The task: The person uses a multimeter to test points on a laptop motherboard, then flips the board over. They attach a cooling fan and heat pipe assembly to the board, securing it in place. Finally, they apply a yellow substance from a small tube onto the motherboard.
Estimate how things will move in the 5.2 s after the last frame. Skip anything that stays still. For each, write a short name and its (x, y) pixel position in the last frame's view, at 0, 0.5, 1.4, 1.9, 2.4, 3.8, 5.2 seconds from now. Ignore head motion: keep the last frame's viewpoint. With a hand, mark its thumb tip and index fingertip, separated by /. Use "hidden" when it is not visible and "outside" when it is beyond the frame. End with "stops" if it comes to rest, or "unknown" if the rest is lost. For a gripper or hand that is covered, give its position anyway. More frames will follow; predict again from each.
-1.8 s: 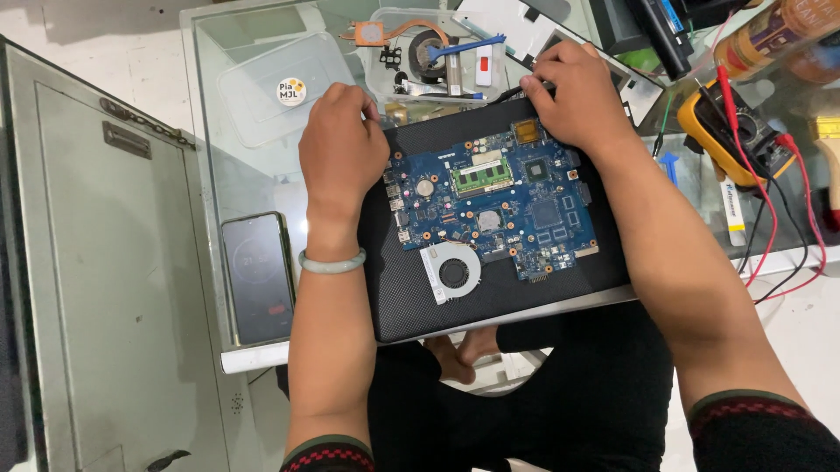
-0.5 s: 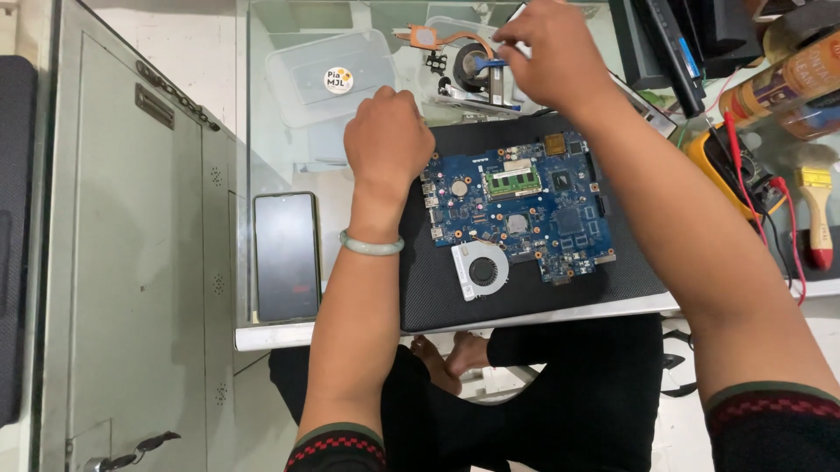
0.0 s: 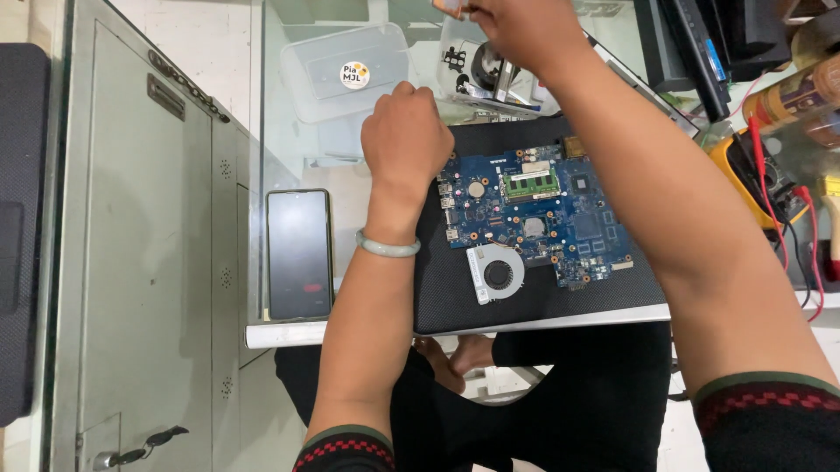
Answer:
copper heat pipe assembly: (515, 43) (574, 60) (547, 93) (419, 45) (405, 40) (538, 143) (614, 178)
blue plastic pry tool: (506, 102) (500, 161) (487, 270) (463, 276) (514, 76) (477, 62) (477, 62)
left hand: (422, 119)/(425, 123) (461, 103)/(480, 89) (533, 156)/(539, 145) (452, 69)/(447, 61) (442, 62)/(438, 60) (545, 201)/(548, 179) (475, 123)/(507, 118)

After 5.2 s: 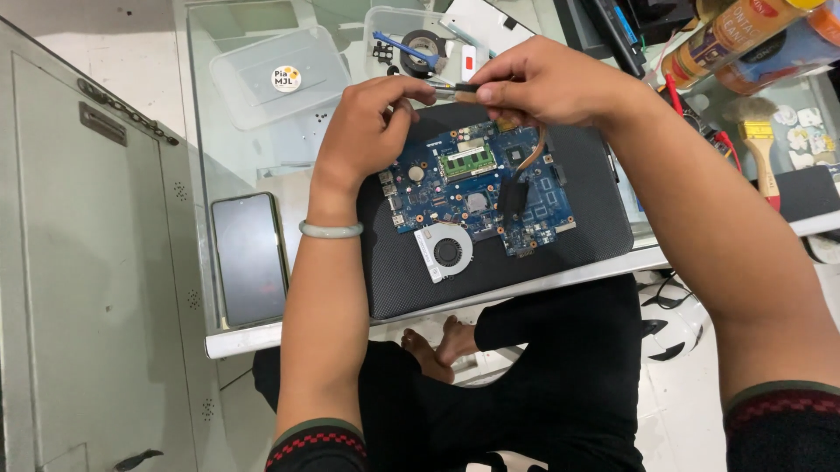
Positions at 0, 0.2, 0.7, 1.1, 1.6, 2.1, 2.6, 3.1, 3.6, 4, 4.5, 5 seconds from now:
copper heat pipe assembly: (538, 139) (517, 148) (440, 202) (434, 278) (439, 286) (433, 291) (404, 227) (427, 199) (415, 211) (414, 215) (410, 213) (416, 218)
left hand: (403, 104)/(432, 95) (426, 100)/(439, 103) (426, 120)/(440, 128) (442, 183)/(448, 182) (434, 188)/(438, 193) (430, 196)/(437, 203) (433, 184)/(419, 196) (445, 174)/(439, 202) (428, 190)/(428, 208) (428, 194)/(425, 207) (426, 190)/(421, 202) (434, 192)/(428, 186)
right hand: (480, 94)/(470, 106) (440, 132)/(440, 131) (424, 203)/(420, 200) (423, 278)/(423, 264) (423, 290)/(422, 276) (415, 296)/(412, 278) (436, 245)/(408, 217) (581, 208)/(573, 197) (518, 197)/(514, 188) (508, 199)/(508, 195) stops

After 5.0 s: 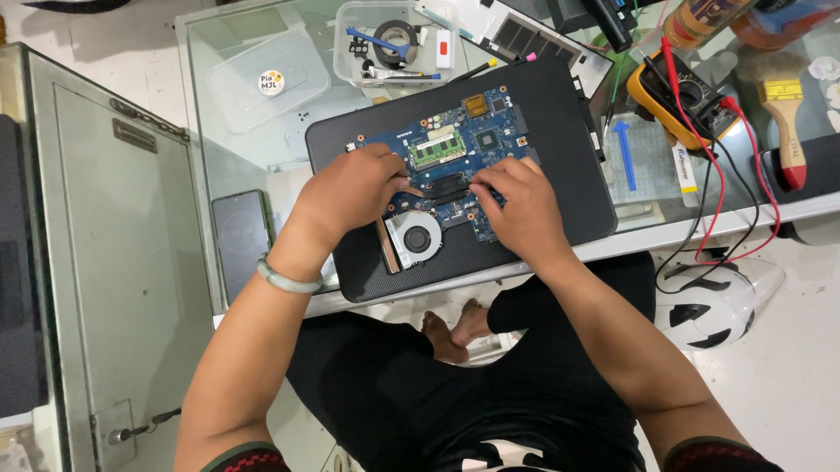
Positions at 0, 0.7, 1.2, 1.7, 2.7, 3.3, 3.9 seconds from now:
left hand: (407, 180)/(404, 174) (402, 196)/(401, 193) (397, 190)/(406, 189) (389, 198)/(406, 186) (405, 273)/(379, 244) (394, 267)/(378, 246) (393, 264)/(379, 249)
right hand: (472, 183)/(472, 182) (474, 184)/(473, 181) (474, 185)/(473, 182) (474, 195)/(451, 184) (415, 268)/(396, 227) (408, 263)/(399, 223) (405, 260)/(406, 230)

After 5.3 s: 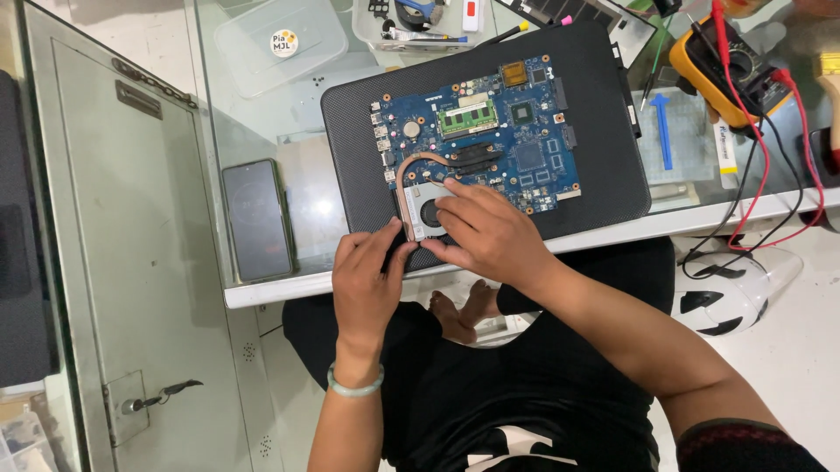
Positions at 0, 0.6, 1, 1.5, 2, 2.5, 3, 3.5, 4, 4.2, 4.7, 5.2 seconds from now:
left hand: (413, 244)/(400, 223) (395, 226)/(386, 203) (400, 221)/(388, 201) (398, 204)/(393, 191) (402, 205)/(394, 193) (403, 205)/(394, 194) (404, 206)/(395, 194) (408, 213)/(394, 197) stops
right hand: (425, 239)/(435, 216) (424, 240)/(434, 217) (431, 237)/(429, 207) (454, 216)/(438, 210) (461, 211)/(430, 201) (480, 214)/(454, 214) (481, 166)/(480, 155) (480, 166)/(476, 154) (477, 165)/(475, 157) (477, 165)/(474, 156) (478, 167)/(474, 157) (509, 148)/(491, 124)

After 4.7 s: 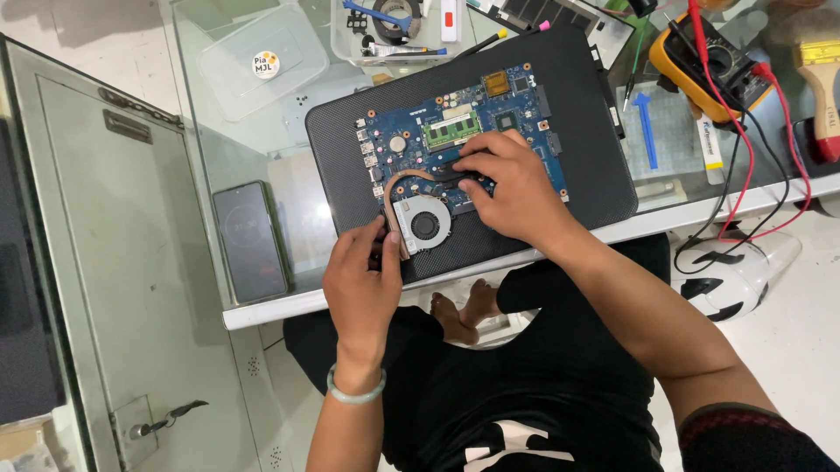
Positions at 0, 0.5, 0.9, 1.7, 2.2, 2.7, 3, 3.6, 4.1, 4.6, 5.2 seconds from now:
copper heat pipe assembly: (396, 177) (398, 173) (398, 173) (400, 176) (399, 176) (395, 174) (405, 217) (405, 224) (393, 175) (391, 166) (397, 180)
left hand: (392, 234)/(381, 220) (390, 233)/(379, 218) (390, 231)/(378, 215) (392, 234)/(382, 221) (397, 236)/(384, 220) (370, 249)/(372, 222) (371, 244)/(369, 226) (346, 184)/(352, 180) (368, 213)/(366, 199) (367, 234)/(368, 217) (393, 245)/(375, 226)
right hand: (463, 178)/(458, 170) (492, 158)/(472, 137) (488, 159)/(477, 153) (490, 164)/(483, 170) (489, 170)/(483, 167) (489, 166)/(485, 168) (494, 163)/(494, 166) (480, 164)/(480, 157) (487, 178)/(488, 173) (491, 163)/(486, 180) (490, 164)/(477, 173)

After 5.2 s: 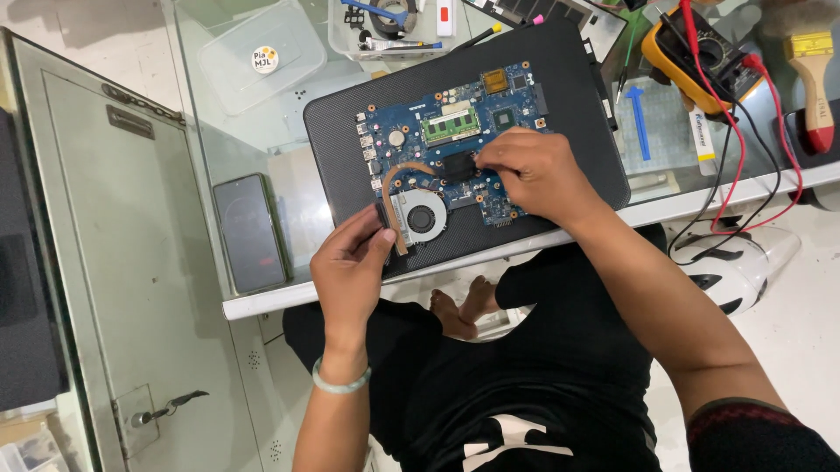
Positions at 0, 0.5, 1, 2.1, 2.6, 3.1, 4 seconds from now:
left hand: (392, 234)/(374, 215) (384, 223)/(374, 206) (385, 222)/(378, 207) (386, 218)/(381, 203) (381, 213)/(382, 204) stops
right hand: (486, 153)/(474, 162) (485, 155)/(473, 170) (484, 162)/(461, 178) (486, 198)/(455, 188) (518, 152)/(489, 153) (486, 168)/(470, 169) (417, 238)/(414, 209)

